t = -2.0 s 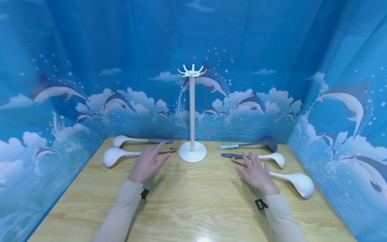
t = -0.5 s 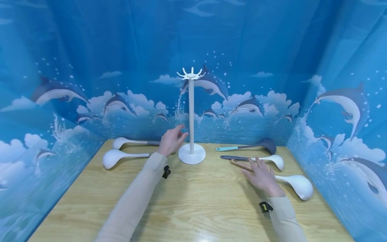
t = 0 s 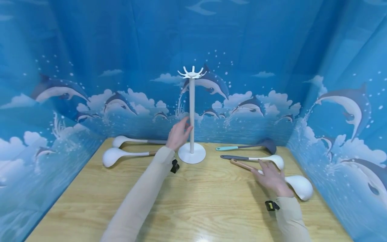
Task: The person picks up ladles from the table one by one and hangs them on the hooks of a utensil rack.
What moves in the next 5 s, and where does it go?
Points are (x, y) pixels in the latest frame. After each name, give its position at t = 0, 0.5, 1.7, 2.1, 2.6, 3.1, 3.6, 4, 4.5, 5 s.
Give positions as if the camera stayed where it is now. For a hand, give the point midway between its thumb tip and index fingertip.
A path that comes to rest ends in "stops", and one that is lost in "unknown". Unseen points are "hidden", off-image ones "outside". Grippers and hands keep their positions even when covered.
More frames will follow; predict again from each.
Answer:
white utensil rack: (192, 116) (192, 117) (194, 123) (197, 126) (202, 133) (206, 136) stops
white ladle with wooden handle: (287, 179) (287, 179) (274, 174) (274, 175) (273, 174) (273, 175) (265, 171) (262, 162) (259, 153) (255, 144)
left hand: (191, 121) (192, 115) (196, 123) (199, 128) (205, 135) (208, 140) stops
right hand: (255, 165) (263, 165) (275, 174) (273, 174) (274, 176) (272, 176) (267, 172) (261, 164) (256, 154) (250, 148)

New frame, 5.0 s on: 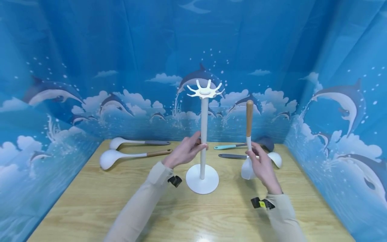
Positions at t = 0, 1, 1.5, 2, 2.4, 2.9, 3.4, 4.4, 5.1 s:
white ladle with wooden handle: (249, 145) (234, 134) (231, 129) (229, 126) (229, 126) (229, 127) (227, 127) (225, 127) (223, 126)
left hand: (206, 143) (196, 109) (204, 87) (211, 86) (210, 84) (212, 87) (207, 93) (204, 90) (208, 92)
right hand: (248, 146) (231, 135) (228, 130) (227, 128) (227, 127) (227, 129) (226, 129) (223, 130) (220, 128)

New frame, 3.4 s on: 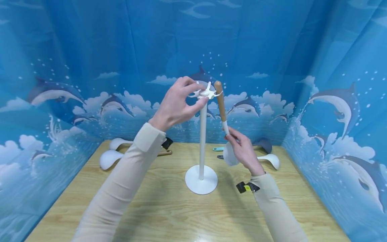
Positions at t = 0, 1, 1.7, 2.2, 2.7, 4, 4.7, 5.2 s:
white ladle with wooden handle: (226, 128) (223, 128) (221, 127) (217, 127) stops
white ladle with gray handle: (259, 158) (259, 158) (259, 158) (259, 158) (259, 158) (259, 158) (259, 158) (247, 157)
right hand: (224, 130) (222, 131) (219, 129) (214, 130) (212, 134) (223, 140) (236, 150) (248, 154)

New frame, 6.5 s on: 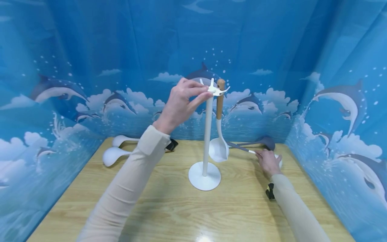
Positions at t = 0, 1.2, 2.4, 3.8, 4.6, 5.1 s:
white ladle with gray handle: (254, 153) (251, 141) (251, 130) (249, 125) (254, 121) (251, 122)
right hand: (255, 152) (250, 141) (248, 130) (247, 124) (254, 121) (253, 123)

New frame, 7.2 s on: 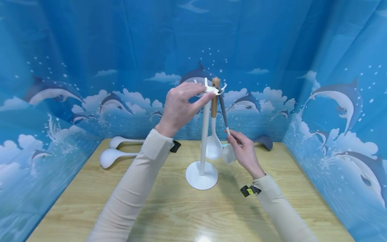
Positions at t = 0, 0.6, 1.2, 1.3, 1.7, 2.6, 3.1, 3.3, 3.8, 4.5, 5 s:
dark ladle with teal handle: (256, 141) (256, 141) (256, 141) (256, 141) (256, 141) (256, 141) (256, 141) (256, 141) (244, 144) (246, 146) (248, 140)
right hand: (226, 133) (224, 133) (228, 131) (229, 131) (231, 132) (235, 133) (239, 141) (242, 142) (246, 145) (248, 148) (250, 143)

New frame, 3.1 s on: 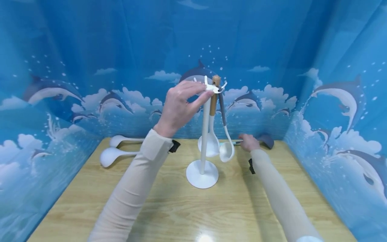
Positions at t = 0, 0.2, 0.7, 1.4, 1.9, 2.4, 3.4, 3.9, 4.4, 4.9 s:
dark ladle with teal handle: (240, 143) (240, 143) (244, 143) (246, 145) (248, 139) (250, 131) (250, 123) (246, 124) stops
right hand: (239, 140) (243, 140) (247, 143) (249, 146) (251, 141) (251, 134) (249, 129) (245, 129) stops

